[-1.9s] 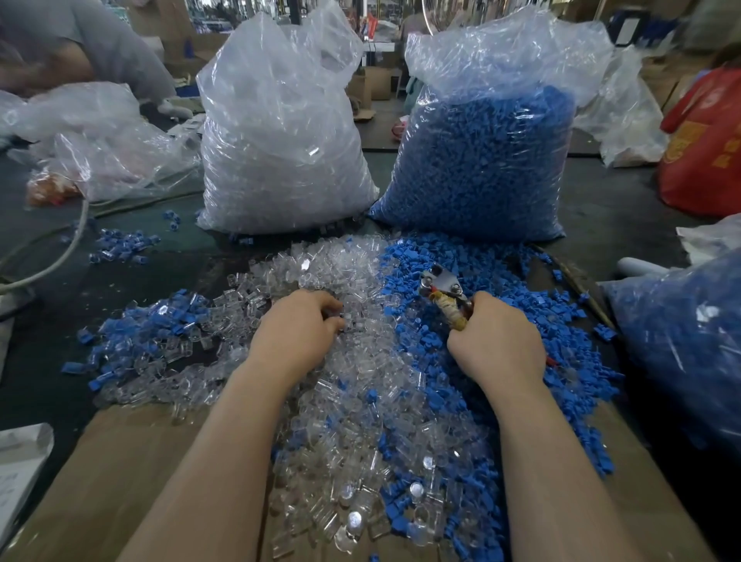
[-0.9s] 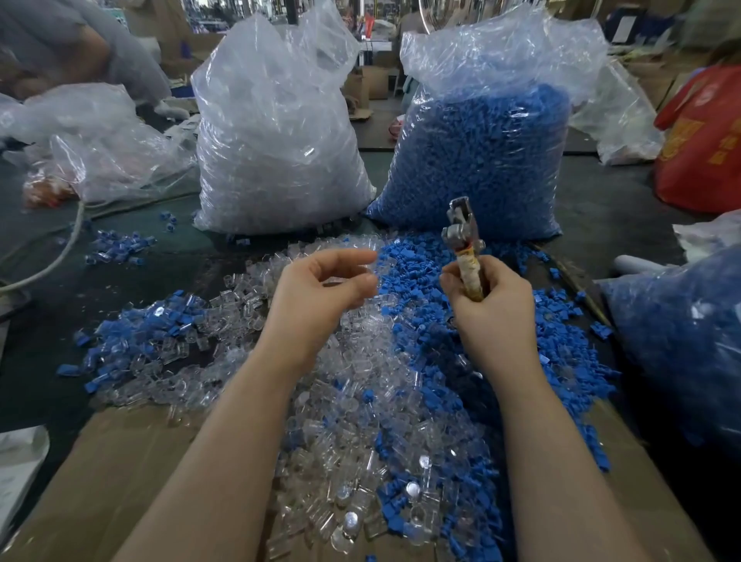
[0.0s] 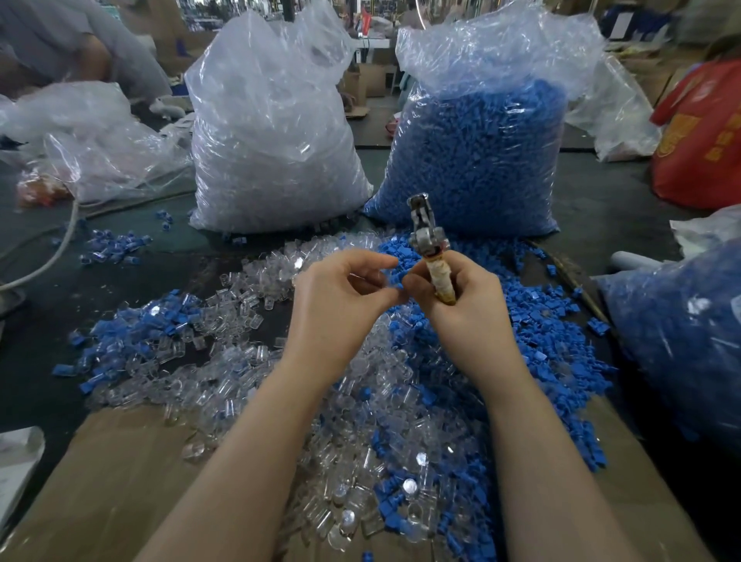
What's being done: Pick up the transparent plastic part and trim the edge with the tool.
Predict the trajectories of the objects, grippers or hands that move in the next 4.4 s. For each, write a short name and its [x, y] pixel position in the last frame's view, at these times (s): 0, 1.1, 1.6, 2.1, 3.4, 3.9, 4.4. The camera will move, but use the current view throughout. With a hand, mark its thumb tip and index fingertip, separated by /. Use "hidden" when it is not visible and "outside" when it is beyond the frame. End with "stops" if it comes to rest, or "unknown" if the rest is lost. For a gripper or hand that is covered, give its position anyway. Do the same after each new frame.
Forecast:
cutting pliers with taped yellow handle: [433, 255] [423, 259] [425, 272] [411, 289] [407, 295] [427, 290] [436, 299]
small transparent plastic part: [391, 279] [391, 274] [373, 258] [374, 262] [370, 265] [200, 264] hidden
left hand: [406, 290]/[397, 260] [397, 287]/[396, 266] [380, 275]/[372, 254] [372, 276]/[364, 256] [368, 280]/[363, 255] [196, 257]/[200, 257] [165, 253]/[177, 247]
right hand: [404, 274]/[412, 286] [402, 279]/[404, 280] [415, 298]/[414, 297] [405, 316]/[408, 312] [419, 323]/[408, 316] [439, 297]/[434, 286] [452, 312]/[460, 306]

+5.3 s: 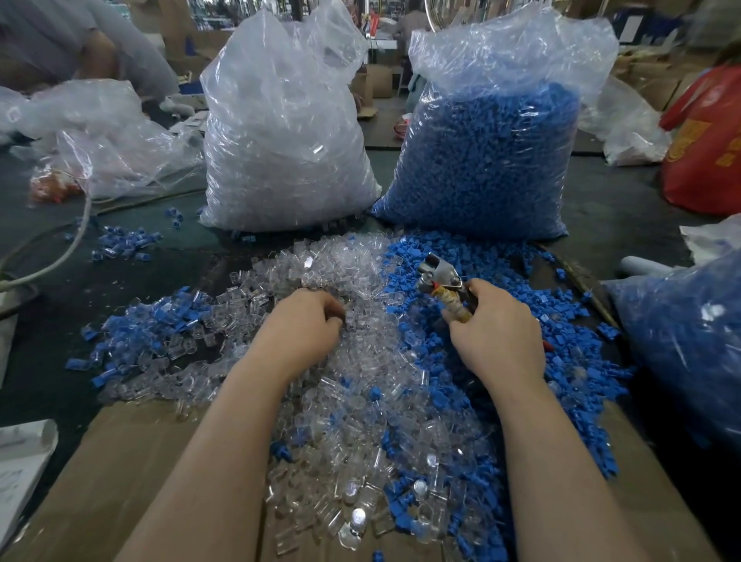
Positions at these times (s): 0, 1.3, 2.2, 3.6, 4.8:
cutting pliers with taped yellow handle: [447, 294] [435, 308] [425, 310] [437, 262] [433, 263]
small transparent plastic part: hidden [343, 275] [372, 274] [392, 284] [398, 281]
left hand: [334, 314]/[345, 310] [342, 270]/[344, 283] [365, 278]/[369, 269] [389, 291]/[393, 276] [393, 290]/[396, 276]
right hand: [451, 305]/[463, 304] [442, 322]/[452, 321] [436, 321]/[442, 322] [424, 289]/[436, 293] [410, 283]/[413, 286]

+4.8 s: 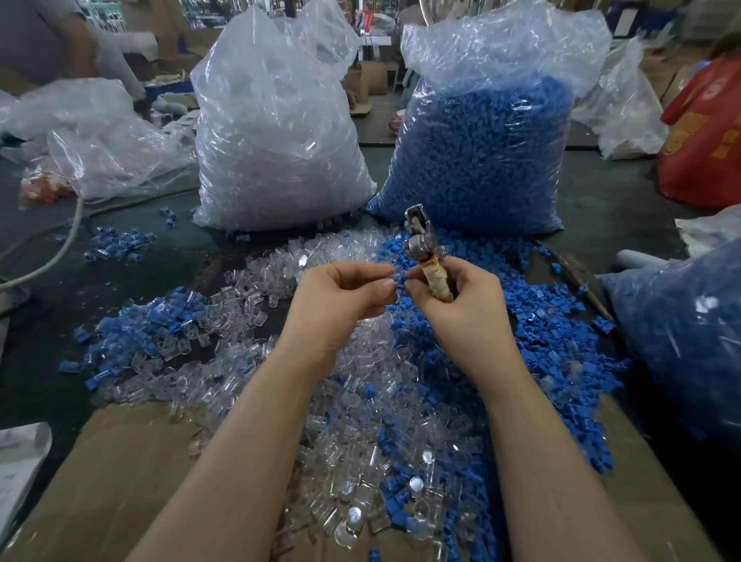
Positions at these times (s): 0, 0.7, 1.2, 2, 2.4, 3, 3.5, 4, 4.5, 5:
cutting pliers with taped yellow handle: [428, 260] [429, 261] [427, 259] [421, 266] [438, 260] [426, 263] [424, 264] [433, 273] [417, 288] [418, 290]
small transparent plastic part: [394, 278] [394, 273] [396, 269] [395, 275] [386, 261] [399, 277] [399, 278] [377, 258] [383, 260] [384, 259]
left hand: [389, 288]/[392, 274] [391, 282]/[393, 268] [396, 279]/[395, 264] [393, 288]/[393, 274] [388, 277]/[384, 254] [398, 285]/[400, 270] [397, 287]/[400, 271] [386, 271]/[376, 251] stops
right hand: [406, 280]/[409, 284] [408, 280]/[406, 280] [403, 278]/[407, 279] [402, 284]/[404, 281] [420, 279]/[420, 283] [404, 280]/[408, 284] [403, 283]/[406, 285] [411, 291]/[416, 290] [403, 307]/[412, 308] [426, 315]/[417, 310]

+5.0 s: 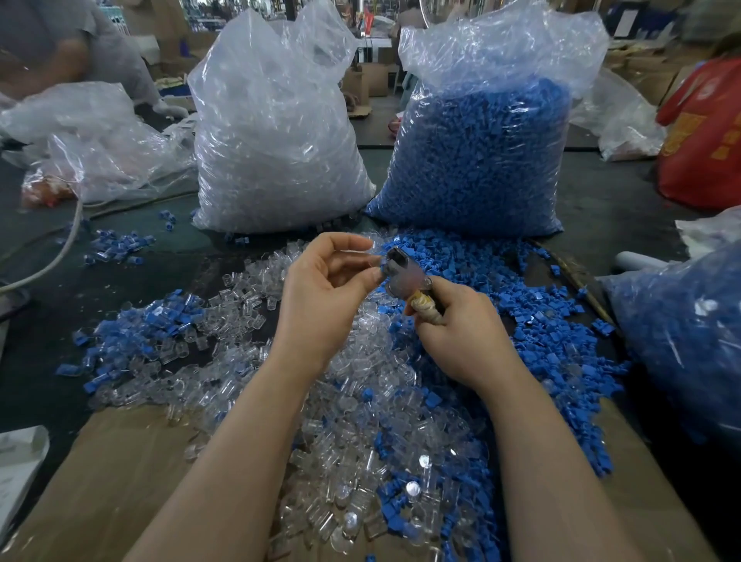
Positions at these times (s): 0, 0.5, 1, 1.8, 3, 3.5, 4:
cutting pliers with taped yellow handle: [415, 292] [418, 286] [417, 288] [397, 284] [414, 260] [414, 250] [430, 236]
small transparent plastic part: [380, 261] [208, 265] hidden hidden hidden hidden hidden
left hand: [381, 276]/[373, 247] [207, 264]/[213, 261] [145, 268]/[169, 262] [387, 269]/[380, 277] [393, 313]/[393, 282] [397, 301]/[400, 285] [387, 314]/[372, 293]
right hand: [423, 317]/[413, 312] [419, 304]/[422, 307] [418, 307]/[423, 309] [429, 315]/[432, 280] [413, 302]/[424, 309] [404, 294]/[403, 299] [409, 279]/[410, 289]

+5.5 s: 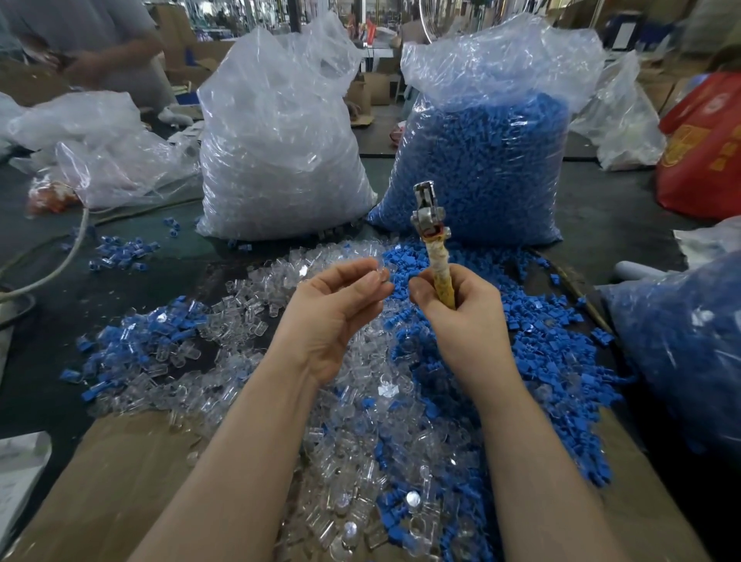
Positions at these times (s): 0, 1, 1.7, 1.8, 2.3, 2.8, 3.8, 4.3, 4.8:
cutting pliers with taped yellow handle: [434, 241] [417, 246] [427, 242] [423, 245] [393, 281] [388, 284] [388, 289] [424, 284] [433, 311]
small transparent plastic part: [384, 270] [392, 274] [387, 269] [385, 266] [351, 248] [350, 252] [350, 254] [152, 300] hidden
left hand: [380, 279]/[376, 263] [396, 290]/[394, 267] [385, 278]/[383, 262] [384, 276]/[380, 259] [354, 260]/[346, 236] [358, 260]/[346, 235] [351, 266]/[344, 244] [161, 295]/[168, 288] [192, 260]/[203, 260]
right hand: [410, 278]/[416, 293] [403, 285]/[403, 291] [406, 280]/[408, 288] [404, 285]/[406, 290] [388, 324]/[406, 318] [386, 328]/[405, 320] [404, 333]/[405, 319] [442, 305]/[442, 294] [452, 339]/[463, 341]

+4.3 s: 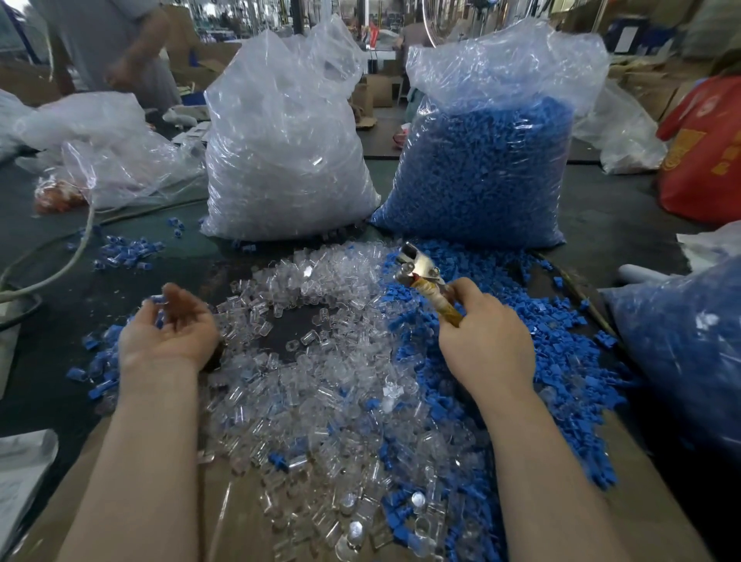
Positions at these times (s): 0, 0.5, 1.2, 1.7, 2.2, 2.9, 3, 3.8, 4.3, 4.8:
cutting pliers with taped yellow handle: [428, 285] [437, 313] [439, 314] [441, 255] [445, 244] [426, 252] [426, 252] [428, 250] [428, 251] [423, 253]
small transparent plastic part: hidden hidden hidden [371, 284] [388, 286] [394, 291] [393, 291] [401, 283] [383, 269] [400, 278]
left hand: [166, 295]/[174, 288] [198, 260]/[209, 260] [309, 333]/[321, 334] [380, 294]/[367, 278] [394, 298]/[381, 273] [396, 299]/[396, 269] [394, 299]/[396, 269] [404, 290]/[403, 276] [382, 280]/[379, 265] [399, 284]/[396, 271]
right hand: [446, 307]/[446, 296] [456, 341]/[467, 343] [461, 345]/[471, 347] [434, 292]/[428, 290] [416, 280]/[417, 273] [405, 285]/[421, 282] [404, 285]/[420, 282] [410, 283]/[423, 279] [409, 279]/[415, 289] [404, 280]/[414, 296]

